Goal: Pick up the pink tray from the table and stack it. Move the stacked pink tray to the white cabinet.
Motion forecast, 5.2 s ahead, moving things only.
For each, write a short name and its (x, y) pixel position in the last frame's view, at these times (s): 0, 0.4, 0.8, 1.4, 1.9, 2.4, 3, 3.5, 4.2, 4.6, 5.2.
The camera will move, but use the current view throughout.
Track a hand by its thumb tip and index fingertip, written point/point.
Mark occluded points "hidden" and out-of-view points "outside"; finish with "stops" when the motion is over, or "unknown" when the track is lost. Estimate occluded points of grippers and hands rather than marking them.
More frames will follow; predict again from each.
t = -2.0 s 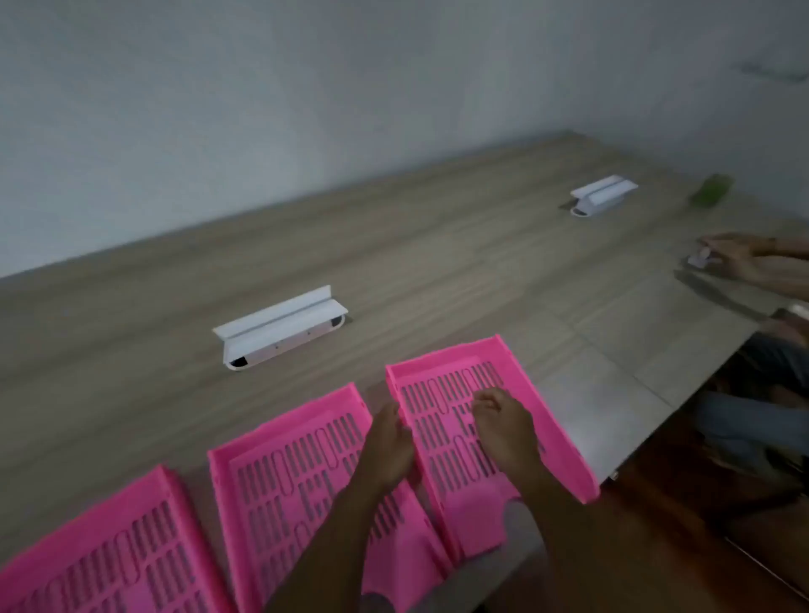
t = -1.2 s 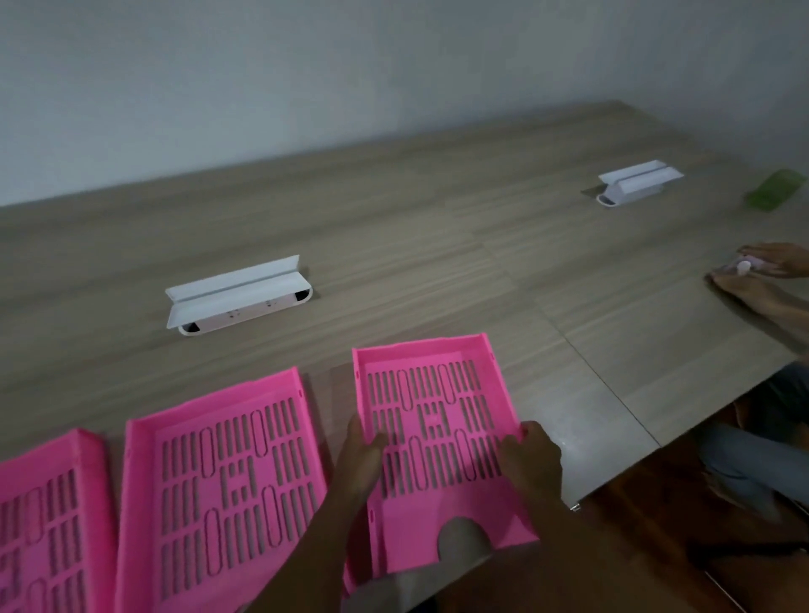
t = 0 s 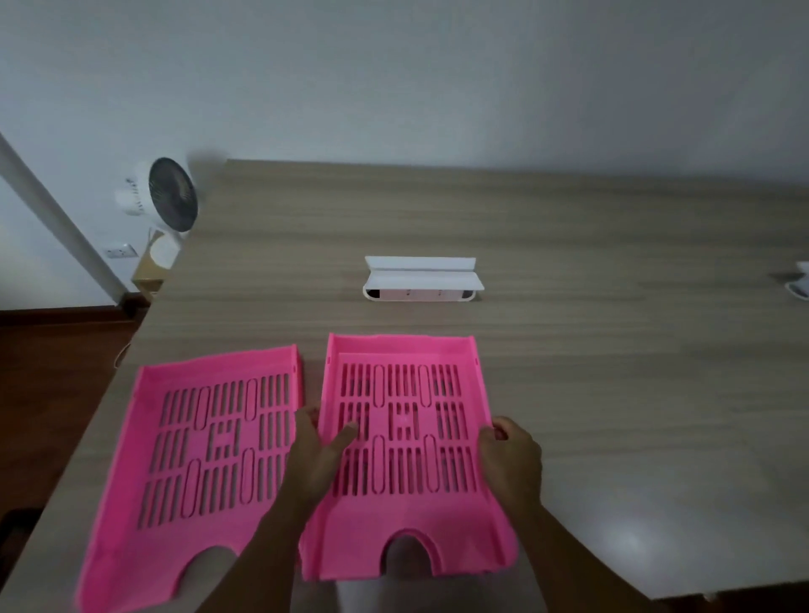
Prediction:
pink plastic letter tray: (404, 445) (435, 432) (446, 429) (445, 419) (445, 427) (445, 427) (445, 427) (445, 427) (445, 427) (445, 427) (443, 437)
pink plastic letter tray: (212, 461) (212, 461) (212, 461) (212, 461) (212, 461) (216, 460) (242, 404) (439, 401) (453, 405) (451, 407) (440, 418)
left hand: (351, 426)/(331, 409) (387, 411)/(369, 398) (403, 408)/(380, 388) (403, 385)/(379, 373) (361, 382)/(340, 363) (144, 478)/(133, 473) (155, 425)/(137, 421) (356, 394)/(347, 393) (373, 399)/(370, 398) (382, 382)/(373, 381) (370, 395)/(393, 405)
right hand: (490, 433)/(474, 439) (523, 418)/(505, 425) (527, 424)/(516, 425) (525, 404)/(510, 420) (464, 374)/(473, 350) (303, 438)/(312, 429) (330, 405)/(320, 380) (533, 426)/(517, 401) (539, 420)/(530, 408) (535, 407)/(529, 410) (521, 405)/(495, 421)

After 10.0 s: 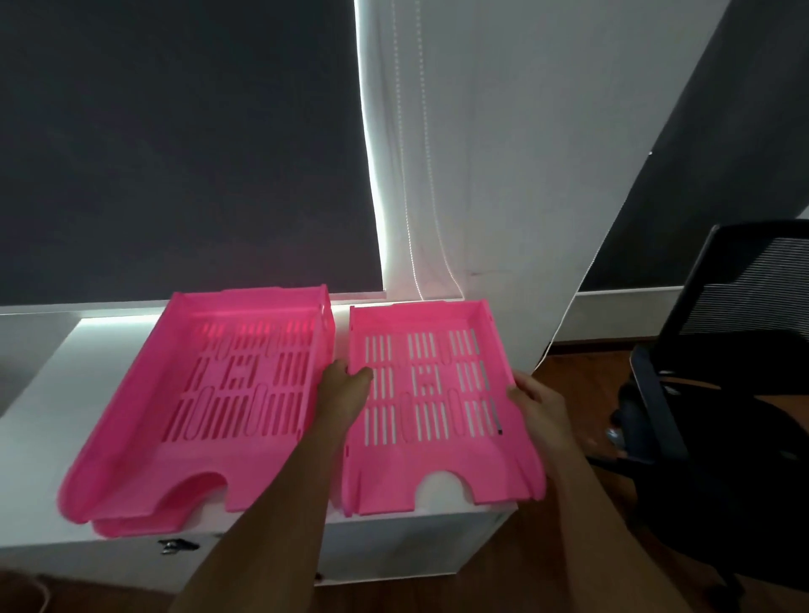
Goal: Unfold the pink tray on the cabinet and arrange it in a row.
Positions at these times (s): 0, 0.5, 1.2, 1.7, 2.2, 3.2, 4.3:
pink plastic letter tray: (227, 398) (227, 398) (241, 401) (169, 382) (49, 432) (72, 437) (111, 401)
pink plastic letter tray: (233, 422) (233, 422) (233, 422) (233, 422) (233, 422) (239, 414) (260, 389)
pink plastic letter tray: (430, 398) (430, 397) (444, 392) (444, 392) (444, 392) (444, 392) (431, 380)
left hand: (369, 372)/(349, 361) (341, 338)/(330, 316) (104, 359)/(113, 360) outside/(55, 363) outside (104, 414)/(109, 388) (177, 399)/(171, 358)
right hand: (510, 394)/(504, 372) (487, 343)/(489, 329) (305, 349)/(286, 367) (221, 333)/(190, 352) (77, 384)/(117, 366) (233, 391)/(260, 369) (332, 396)/(349, 369)

